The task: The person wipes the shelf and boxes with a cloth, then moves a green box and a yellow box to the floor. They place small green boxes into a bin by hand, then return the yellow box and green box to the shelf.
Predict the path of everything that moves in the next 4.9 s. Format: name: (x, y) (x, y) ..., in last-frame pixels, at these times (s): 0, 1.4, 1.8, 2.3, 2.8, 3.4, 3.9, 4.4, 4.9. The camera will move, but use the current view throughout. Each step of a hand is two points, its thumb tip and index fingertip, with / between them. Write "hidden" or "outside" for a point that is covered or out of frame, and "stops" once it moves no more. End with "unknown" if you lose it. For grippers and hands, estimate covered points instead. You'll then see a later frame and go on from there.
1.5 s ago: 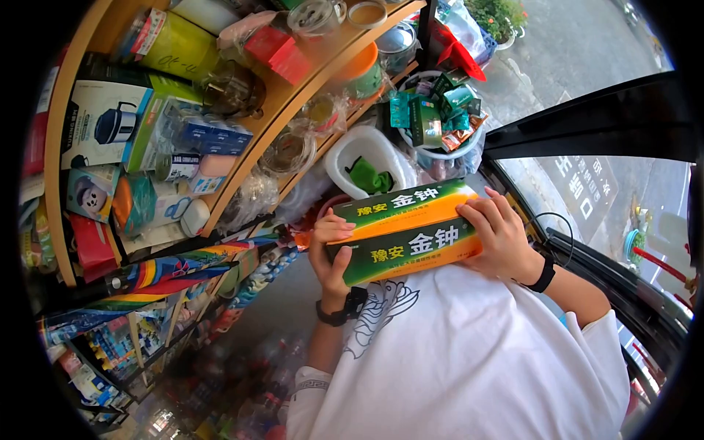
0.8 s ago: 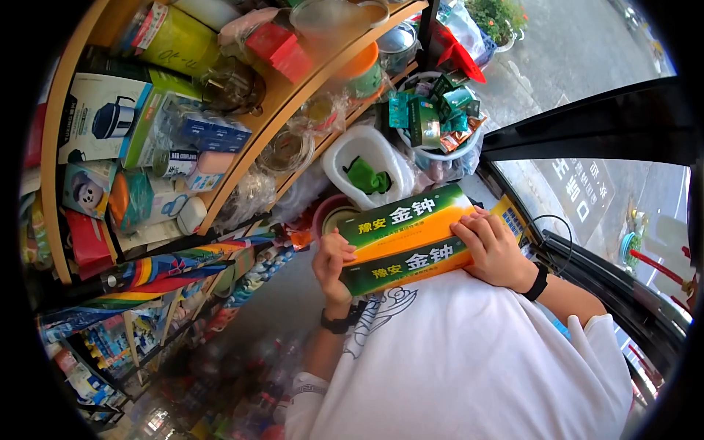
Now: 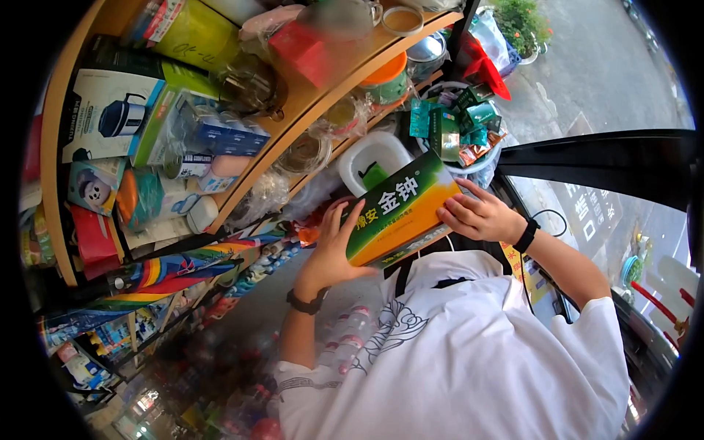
long yellow and green box: (400, 211) (422, 129) (426, 124) (425, 117) stops
left hand: (374, 271)/(360, 199) (435, 156)/(401, 128) (441, 153)/(405, 129) (440, 147)/(402, 122) (452, 174)/(432, 144) unknown
right hand: (456, 212)/(441, 206) (488, 216)/(493, 189) (503, 216)/(508, 194) (506, 218)/(508, 203) (512, 208)/(515, 195) (477, 183)/(475, 169) (474, 199)/(471, 182) unknown

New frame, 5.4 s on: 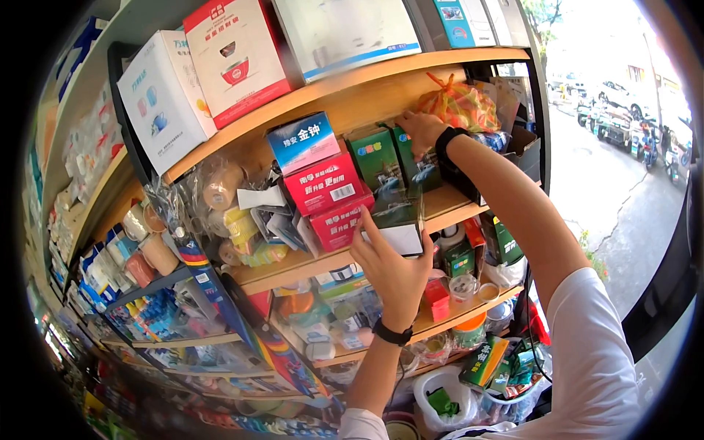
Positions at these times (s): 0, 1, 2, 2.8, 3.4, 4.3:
small green box: (398, 220) (403, 242) (511, 345) (519, 345) stops
small green box: (416, 154) (435, 173) (552, 367) (535, 368) stops
left hand: (423, 229)/(367, 204) (421, 262)/(374, 249) (494, 355)/(490, 355) (511, 355)/(502, 361) (504, 356)/(503, 362) (515, 368)/(509, 368)
right hand: (419, 157)/(401, 122) (452, 169)/(450, 132) (562, 373)/(562, 355) (543, 372)/(547, 356) (536, 369)/(542, 356) (528, 368)/(540, 356)

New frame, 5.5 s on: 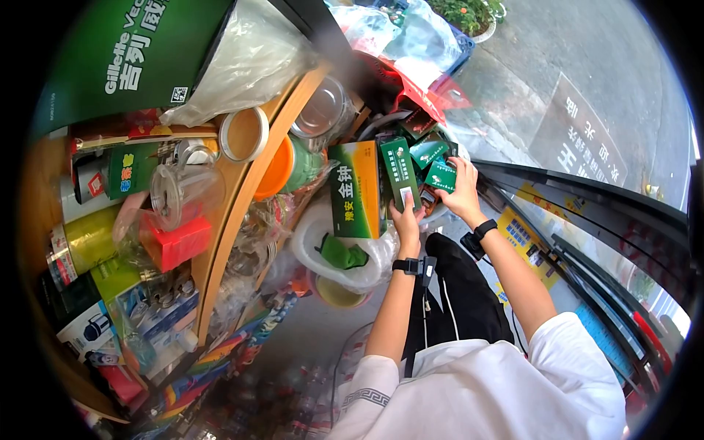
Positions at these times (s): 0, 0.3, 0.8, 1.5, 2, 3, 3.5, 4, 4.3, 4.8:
small green box: hidden hidden hidden hidden hidden hidden (102, 404) (212, 362) (269, 332) (308, 247)
small green box: hidden hidden hidden hidden hidden hidden hidden hidden outside (364, 313)
left hand: (407, 191)/(399, 190) (411, 221)/(398, 213) (174, 389)/(149, 347) unknown
right hand: (439, 189)/(453, 157) (454, 194)/(469, 165) (436, 225)/(434, 210) (307, 400)/(291, 395) unknown

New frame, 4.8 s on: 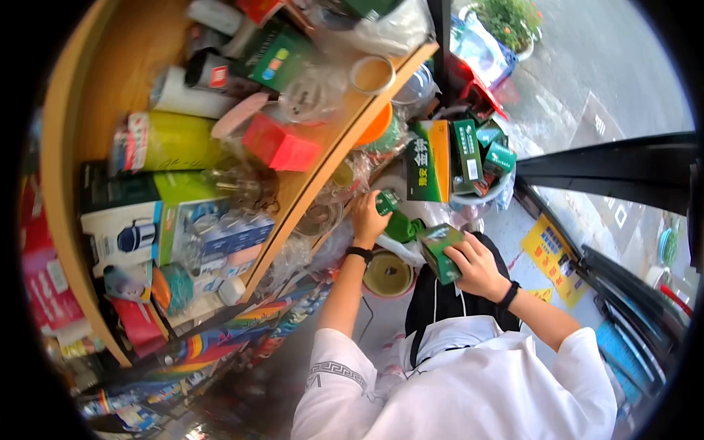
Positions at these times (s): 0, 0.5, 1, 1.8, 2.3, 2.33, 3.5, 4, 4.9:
small green box: (442, 252) (409, 218) (395, 214) (401, 213) (401, 212) (401, 214) (406, 223) stops
green cloth: (403, 228) (403, 228) hidden hidden hidden hidden (424, 259) (442, 236) (363, 79)
left hand: (389, 209)/(379, 189) (386, 202)/(377, 182) (384, 204)/(378, 177) (399, 216)/(392, 191) (400, 215)/(395, 192) (400, 215)/(395, 192) (399, 228)/(400, 204) (400, 222)/(400, 186) (404, 229)/(396, 190)
right hand: (458, 267)/(446, 248) (425, 226)/(414, 208) (406, 214)/(395, 193) (417, 231)/(415, 209) (404, 235)/(398, 227) (404, 235)/(398, 227) (434, 265)/(436, 258) (451, 224)/(452, 222) (392, 71)/(397, 59)

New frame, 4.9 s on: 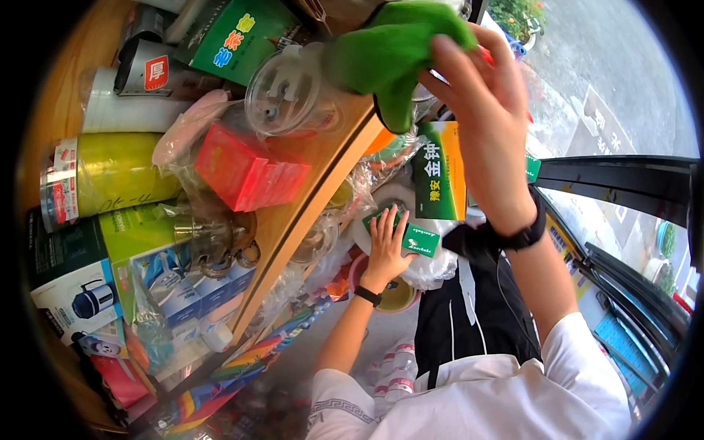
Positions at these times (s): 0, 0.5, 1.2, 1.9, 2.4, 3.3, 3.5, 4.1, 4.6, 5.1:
green cloth: (398, 53) (384, 60) (391, 64) stops
left hand: (416, 254)/(407, 210) (421, 254)/(405, 210) (355, 378)/(344, 356) unknown
right hand: (448, 44)/(446, 29) (421, 90)/(438, 56) (454, 284)/(451, 272) unknown

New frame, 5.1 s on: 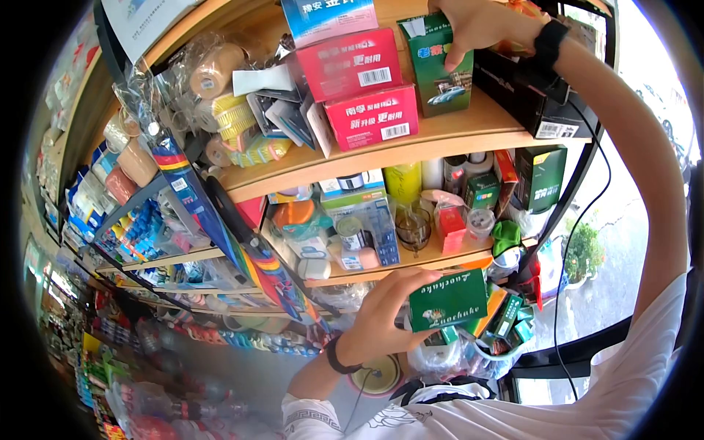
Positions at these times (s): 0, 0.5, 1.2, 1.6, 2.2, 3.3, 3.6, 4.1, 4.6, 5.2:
small green box: (447, 300) (425, 319) (426, 345) (428, 348) (421, 343) hidden hidden (418, 348) stops
small green box: (438, 64) (523, 222) (487, 361) (467, 357) (452, 337) (428, 342) stops
left hand: (438, 319)/(434, 273) (429, 335)/(416, 301) (425, 336)/(411, 330) (425, 338)/(415, 339) (420, 328)/(406, 329) (401, 331)/(417, 331) (403, 331)/(414, 331) (405, 322)/(406, 329) (381, 329)/(387, 330) (366, 334)/(372, 334)
right hand: (464, 67)/(441, 31) (559, 212)/(562, 148) (498, 366)/(505, 345) (472, 360)/(488, 350) (456, 338)/(471, 324) (422, 329)/(418, 319) (420, 326)/(420, 324) (456, 185)/(452, 176) (441, 27)/(427, 11) (459, 52)/(441, 18)

